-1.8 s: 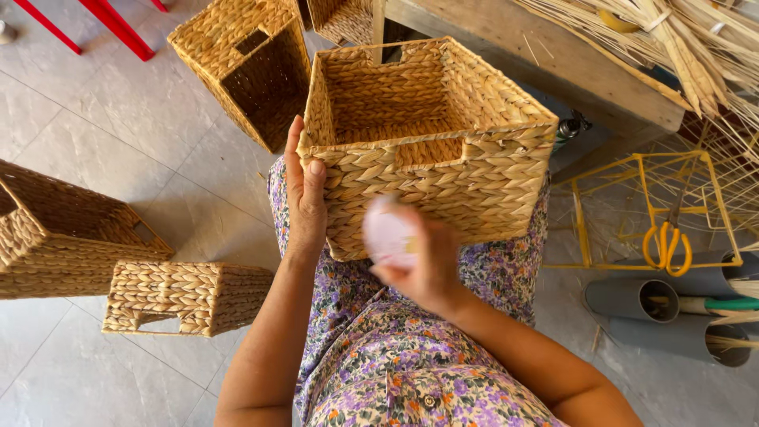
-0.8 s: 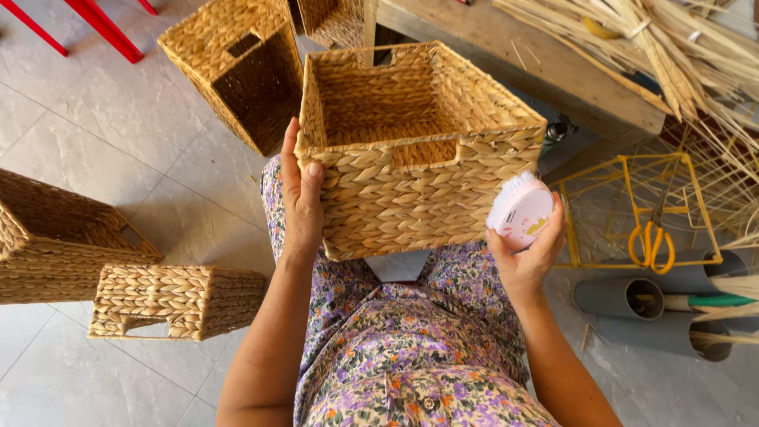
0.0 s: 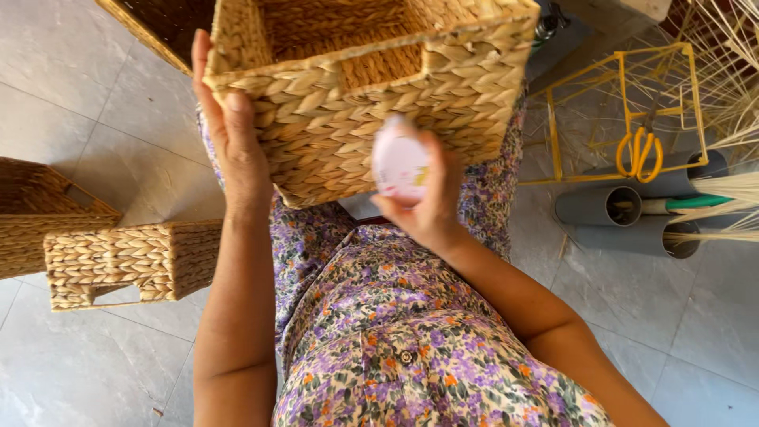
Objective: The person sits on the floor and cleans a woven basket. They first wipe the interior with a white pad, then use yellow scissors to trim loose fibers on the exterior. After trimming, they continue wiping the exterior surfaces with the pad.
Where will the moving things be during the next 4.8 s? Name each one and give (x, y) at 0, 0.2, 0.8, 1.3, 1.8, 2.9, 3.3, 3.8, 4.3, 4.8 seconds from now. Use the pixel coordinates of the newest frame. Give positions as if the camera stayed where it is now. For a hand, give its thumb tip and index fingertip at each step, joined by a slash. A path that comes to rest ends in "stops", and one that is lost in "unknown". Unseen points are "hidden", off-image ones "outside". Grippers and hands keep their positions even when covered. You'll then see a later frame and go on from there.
large rectangular woven basket: (370, 77) (358, 90) (359, 91) (366, 88) (391, 67) (404, 93) (390, 93) (390, 101) (364, 109) (357, 99)
pale pink oval scrub brush: (401, 161) (453, 129) (515, 92) (486, 78) (258, 148) (526, 119) (310, 189) (439, 150) (470, 138) (471, 117)
left hand: (236, 99)/(198, 44) (222, 106)/(194, 55) (213, 128)/(213, 84) (223, 124)/(224, 88) (242, 118)/(241, 71) (249, 126)/(252, 89) (226, 124)/(242, 87) (235, 133)/(249, 97) (244, 163)/(250, 127) (240, 159)/(247, 123)
right hand: (385, 194)/(436, 140) (422, 164)/(485, 115) (465, 125)/(556, 78) (441, 122)/(530, 64) (267, 196)/(296, 113) (473, 152)/(558, 114) (318, 225)/(337, 162) (412, 183)/(482, 137) (433, 171)/(508, 132) (431, 149)/(509, 109)

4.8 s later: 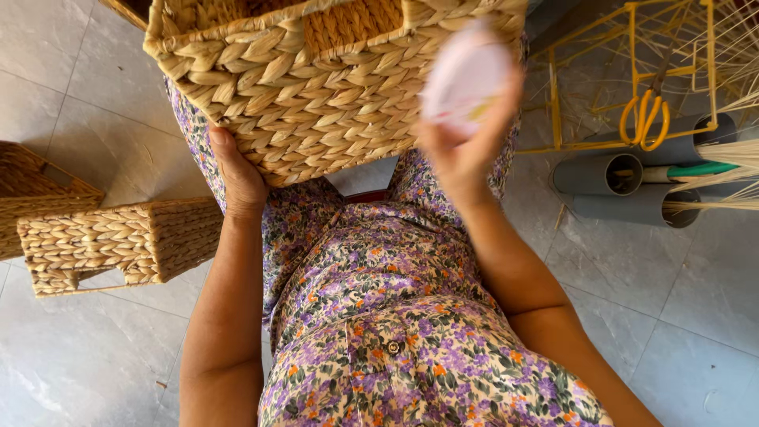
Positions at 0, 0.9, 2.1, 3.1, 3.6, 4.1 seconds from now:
large rectangular woven basket: (342, 62) (344, 48) (379, 30) (386, 49) (373, 59) (365, 53)
pale pink oval scrub brush: (467, 81) (539, 15) (299, 79) (275, 175) (402, 124) (515, 65)
left hand: (211, 134)/(220, 91) (218, 132)/(223, 83) (246, 117)/(230, 64) (233, 106)/(230, 62) (225, 114)/(234, 71) (218, 112)/(232, 80)
right hand: (423, 119)/(511, 71) (467, 58)/(586, 3) (297, 142)/(339, 46) (297, 213)/(299, 145) (369, 160)/(435, 99) (450, 101)/(552, 46)

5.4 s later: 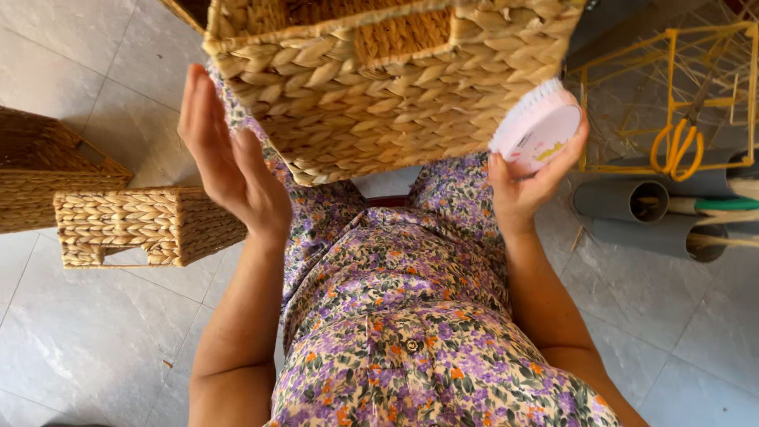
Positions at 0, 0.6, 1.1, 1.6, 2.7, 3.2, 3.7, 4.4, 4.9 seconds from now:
large rectangular woven basket: (389, 62) (389, 62) (389, 62) (366, 12) (413, 39) (429, 38) (416, 36) (423, 37) (429, 26)
pale pink oval scrub brush: (536, 127) (496, 120) (514, 134) (566, 113) (603, 113) (350, 36) outside outside (300, 24)
left hand: (254, 143)/(233, 95) (426, 409)/(463, 389) (538, 41)/outside outside outside outside outside stops
right hand: (494, 153)/(584, 123) (458, 158)/(542, 106) (473, 167)/(552, 107) (561, 146)/(595, 96) (620, 133)/(619, 97) (327, 90)/(377, 2) (590, 20)/outside (440, 14)/outside (289, 62)/outside

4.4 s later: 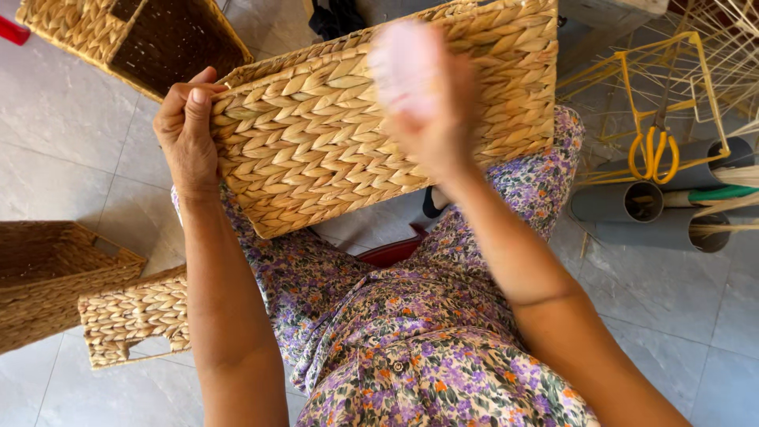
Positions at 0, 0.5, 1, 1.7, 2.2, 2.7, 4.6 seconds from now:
large rectangular woven basket: (385, 119) (388, 108) (384, 110) (384, 128) (386, 106) (388, 109) (371, 141)
pale pink oval scrub brush: (407, 69) (275, 135) (568, 45) (568, 66) (564, 49) (566, 54) (409, 149)
left hand: (201, 87)/(219, 94) (200, 82)/(217, 96) (204, 90)/(221, 104) (195, 95)/(208, 105) (198, 84)/(216, 87) (199, 84)/(219, 87) (166, 114)/(167, 120)
right hand: (396, 97)/(410, 47) (272, 165)/(275, 102) (546, 67)/(617, 22) (560, 68)/(621, 47) (552, 68)/(614, 46) (554, 66)/(615, 46) (399, 180)/(434, 128)

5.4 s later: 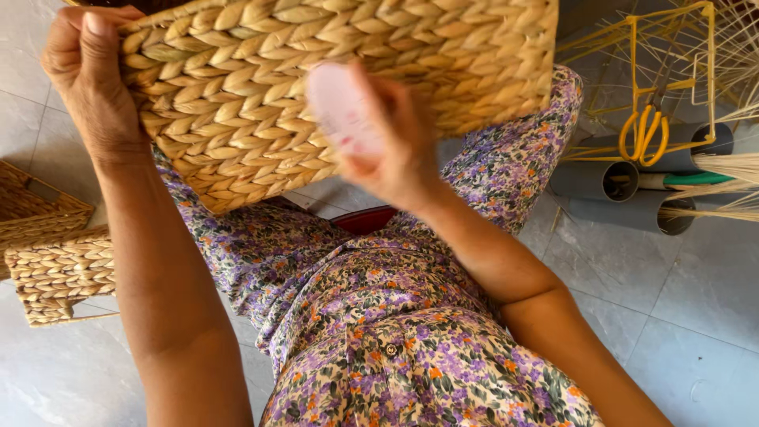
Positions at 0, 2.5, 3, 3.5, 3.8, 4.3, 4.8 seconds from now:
large rectangular woven basket: (344, 83) hidden hidden hidden (403, 45) (398, 57) (387, 53)
pale pink oval scrub brush: (347, 113) (425, 56) (410, 104) (238, 178) (455, 67) (269, 110) (312, 88)
right hand: (352, 145)/(374, 80) (392, 99)/(445, 24) (392, 138)/(423, 72) (268, 203)/(242, 135) (419, 105)/(471, 34) (284, 136)/(281, 65) (317, 114)/(338, 39)

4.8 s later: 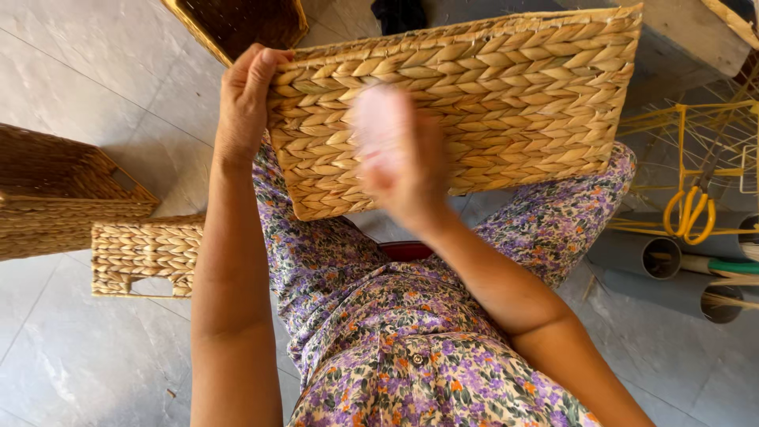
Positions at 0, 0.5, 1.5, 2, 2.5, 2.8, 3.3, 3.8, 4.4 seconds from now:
large rectangular woven basket: (451, 113) (435, 119) (427, 112) (427, 118) (420, 117) (414, 123) (405, 124) (414, 126) (422, 125)
pale pink oval scrub brush: (383, 134) (620, 80) (509, 88) (625, 128) (584, 137) (476, 161) (583, 156) (621, 155) (621, 140)
left hand: (266, 49)/(288, 68) (269, 51)/(271, 77) (333, 39)/(312, 50) (343, 35)/(317, 53) (336, 39)/(310, 54) (317, 42)/(294, 58) (305, 48)/(285, 55) (312, 49)/(288, 64) (326, 40)/(298, 63)
right hand: (381, 156)/(416, 98) (563, 104)/(649, 56) (487, 117)/(553, 80) (580, 143)/(667, 109) (542, 169)/(620, 131) (461, 182)/(526, 146) (540, 177)/(625, 150) (570, 177)/(653, 140) (568, 156)/(660, 114)

